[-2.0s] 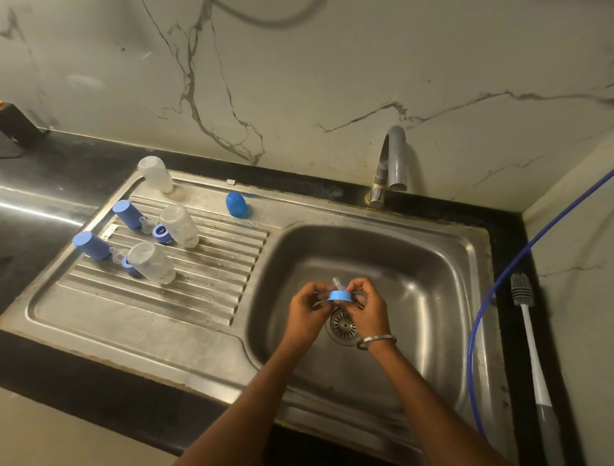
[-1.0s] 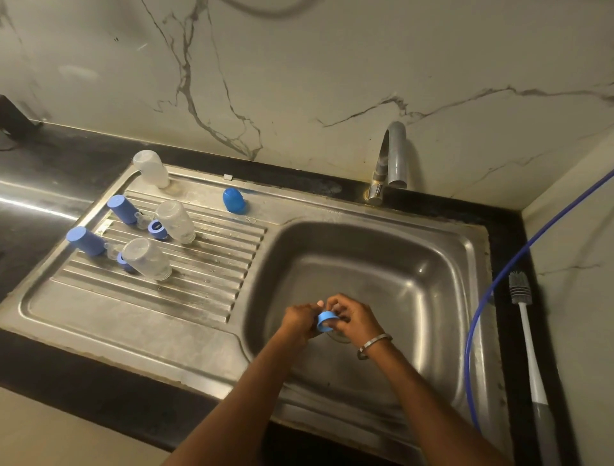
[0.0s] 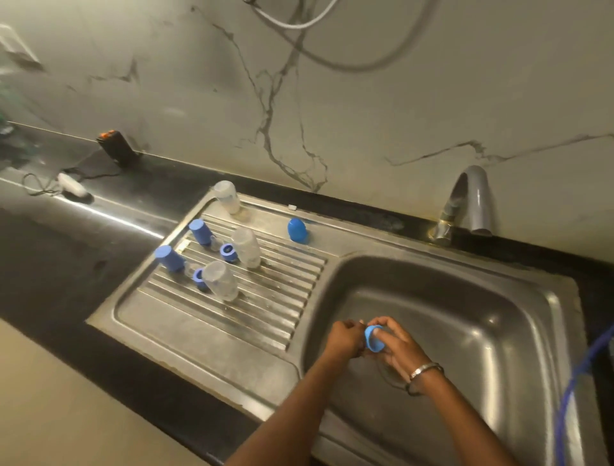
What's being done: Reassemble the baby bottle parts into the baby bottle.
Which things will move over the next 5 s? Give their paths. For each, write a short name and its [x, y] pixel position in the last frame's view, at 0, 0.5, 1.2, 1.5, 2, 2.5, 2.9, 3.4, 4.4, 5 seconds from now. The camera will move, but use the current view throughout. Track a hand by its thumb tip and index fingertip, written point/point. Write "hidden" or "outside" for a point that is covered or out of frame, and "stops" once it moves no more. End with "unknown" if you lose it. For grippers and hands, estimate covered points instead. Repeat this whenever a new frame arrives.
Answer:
light blue collar with nipple: [374, 338] [326, 271] [256, 188] [259, 192] [265, 195] [325, 184] [413, 239] [459, 291] [422, 307] [410, 318]
printed clear baby bottle: [227, 197] [227, 197] [225, 194] [228, 194] [230, 192] [291, 184] [383, 247] [389, 300] [388, 303] [382, 309]
left hand: [364, 322]/[367, 335] [310, 248]/[314, 246] [220, 187]/[220, 178] [230, 193]/[219, 174] [234, 191]/[225, 176] [281, 178]/[275, 176] [377, 235]/[376, 235] [399, 313]/[405, 283] [381, 289]/[383, 290] [382, 295]/[384, 297]
right hand: [373, 331]/[369, 328] [322, 262]/[320, 259] [243, 191]/[253, 189] [247, 195]/[256, 192] [253, 197]/[261, 192] [325, 178]/[333, 177] [413, 238]/[424, 231] [452, 289]/[470, 283] [415, 316]/[421, 295] [404, 329]/[410, 308]

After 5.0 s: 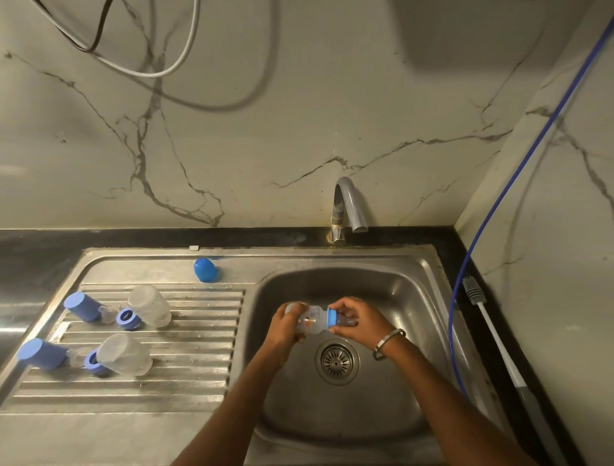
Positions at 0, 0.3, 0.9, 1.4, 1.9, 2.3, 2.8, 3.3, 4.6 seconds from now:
light blue collar with nipple: [333, 318] [334, 320] [335, 326] [332, 321] [335, 323] [328, 317] [324, 315] [321, 316] [322, 309]
printed clear baby bottle: [309, 319] [310, 321] [314, 327] [309, 325] [314, 326] [322, 344] [322, 340] [322, 342] [316, 330]
left hand: [304, 307]/[306, 308] [304, 308]/[308, 311] [307, 314]/[314, 317] [299, 313]/[308, 316] [311, 315]/[311, 317] [339, 355]/[336, 336] [334, 351]/[334, 339] [336, 350]/[337, 337] [330, 348]/[335, 331]
right hand: [330, 329]/[330, 309] [331, 332]/[333, 312] [331, 306]/[340, 333] [330, 334]/[328, 313] [334, 322]/[332, 318] [324, 316]/[322, 312] [323, 311]/[317, 307] [323, 307]/[311, 303] [298, 310]/[311, 304]

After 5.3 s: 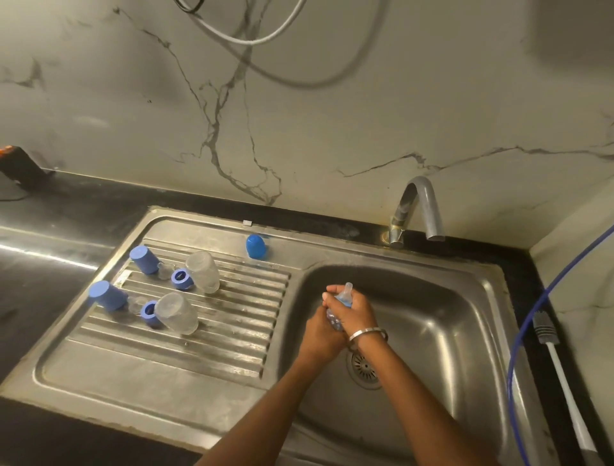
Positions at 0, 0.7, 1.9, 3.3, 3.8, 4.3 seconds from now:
light blue collar with nipple: [343, 299] [247, 266] [284, 262] hidden hidden hidden
printed clear baby bottle: [335, 318] [250, 282] [278, 281] [332, 317] [334, 311] [307, 278]
blue dome cap: [256, 247] [254, 245] [348, 261] [362, 310] [362, 303] [327, 261]
left hand: [360, 327]/[352, 307] [266, 278]/[242, 277] [294, 285]/[277, 271] [344, 336]/[337, 299] [347, 329]/[340, 297] [324, 289]/[310, 264]
right hand: [325, 294]/[327, 289] [265, 251]/[262, 234] [353, 262]/[350, 254] [364, 319]/[356, 295] [358, 315]/[351, 290] [316, 282]/[329, 250]

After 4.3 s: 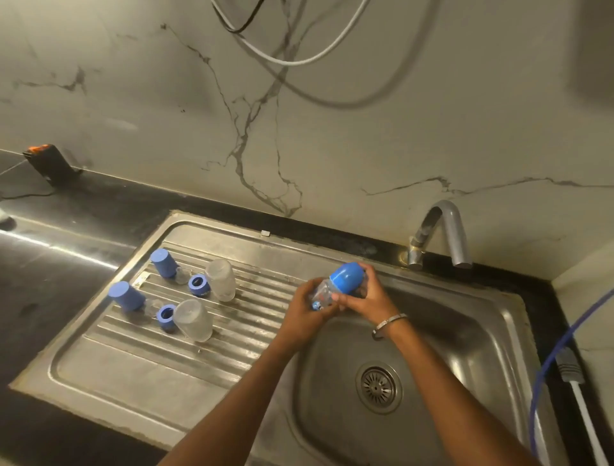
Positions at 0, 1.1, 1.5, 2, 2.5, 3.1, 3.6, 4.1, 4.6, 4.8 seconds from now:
printed clear baby bottle: [325, 294] [290, 259] stops
blue dome cap: [347, 279] [291, 237] stops
plain clear baby bottle: [221, 280] [221, 280] [221, 280] [221, 280] [221, 280] [223, 281] [280, 284] [391, 338] [396, 386] [394, 387]
left hand: [343, 307]/[330, 280] [296, 267]/[287, 249] [295, 268]/[282, 250] [262, 255]/[255, 242] [167, 241]/[172, 229] [170, 254]/[180, 244] [255, 266]/[262, 256] [340, 358]/[345, 353] [350, 382]/[359, 376] [345, 380]/[353, 373]
right hand: [335, 299]/[348, 267] [279, 257]/[291, 237] [283, 261]/[303, 228] [270, 251]/[255, 229] [199, 241]/[187, 234] [217, 290]/[212, 265] [267, 301]/[276, 278] [384, 349]/[394, 331] [395, 402]/[401, 379] [385, 401]/[390, 378]

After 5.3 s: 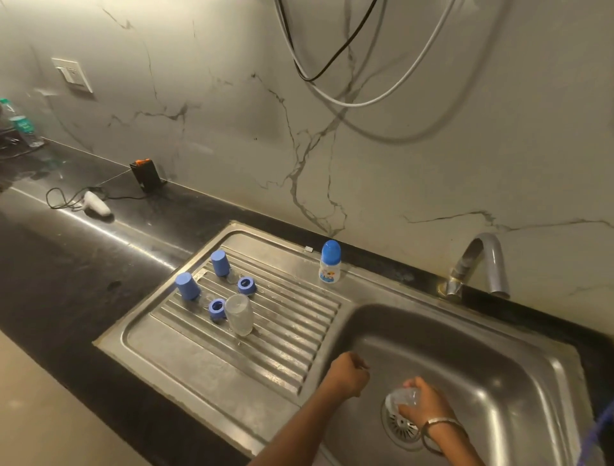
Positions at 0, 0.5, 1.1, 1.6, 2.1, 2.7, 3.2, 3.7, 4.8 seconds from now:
plain clear baby bottle: [404, 400] [372, 344] [290, 281] [283, 277] stops
periwinkle screw ring: [247, 285] [247, 285] hidden hidden hidden hidden [393, 372] [414, 392] [409, 404]
left hand: [362, 374]/[368, 369] [358, 330]/[348, 324] [256, 268]/[260, 263] [258, 281]/[254, 273] [261, 274]/[259, 264] [339, 333]/[333, 301] [393, 384]/[392, 330] [381, 393]/[377, 357] [383, 401]/[377, 372]
right hand: [395, 407]/[403, 390] [370, 347]/[380, 341] [278, 289]/[289, 263] [269, 289]/[284, 255] [281, 278]/[281, 259] [339, 347]/[329, 322] [384, 390]/[382, 356] [403, 413]/[407, 393] [401, 419]/[399, 394]

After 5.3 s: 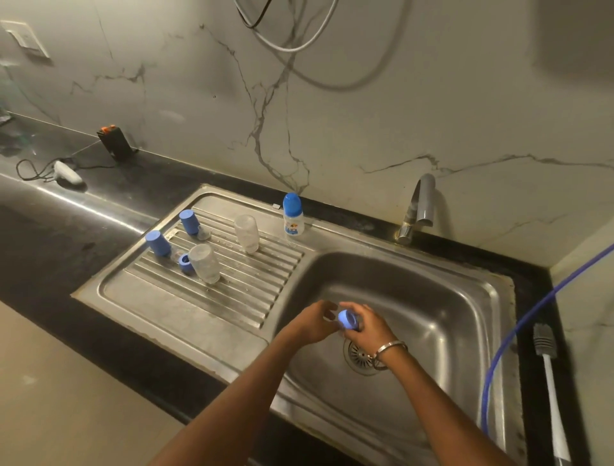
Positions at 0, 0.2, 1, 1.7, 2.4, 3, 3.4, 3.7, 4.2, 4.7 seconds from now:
periwinkle screw ring: [348, 319] [359, 332] [257, 222] [170, 219] [177, 222] [189, 210] [271, 221] [324, 262] [343, 305] [336, 304]
clear silicone nipple: [202, 234] [202, 234] [202, 234] [202, 234] [204, 228] [213, 192] [301, 225] [352, 275] [380, 340] [366, 313]
left hand: [340, 324]/[333, 306] [325, 323]/[326, 305] [264, 226]/[254, 212] [179, 216]/[172, 212] [184, 219]/[179, 215] [196, 209]/[191, 203] [279, 220]/[274, 211] [332, 266]/[336, 255] [354, 311]/[354, 299] [346, 312]/[345, 299]
right hand: [342, 331]/[341, 306] [354, 334]/[356, 320] [255, 238]/[257, 214] [205, 219]/[205, 210] [199, 227]/[206, 223] [210, 190]/[220, 189] [297, 226]/[302, 220] [351, 274]/[350, 268] [374, 341]/[375, 344] [360, 325]/[360, 321]

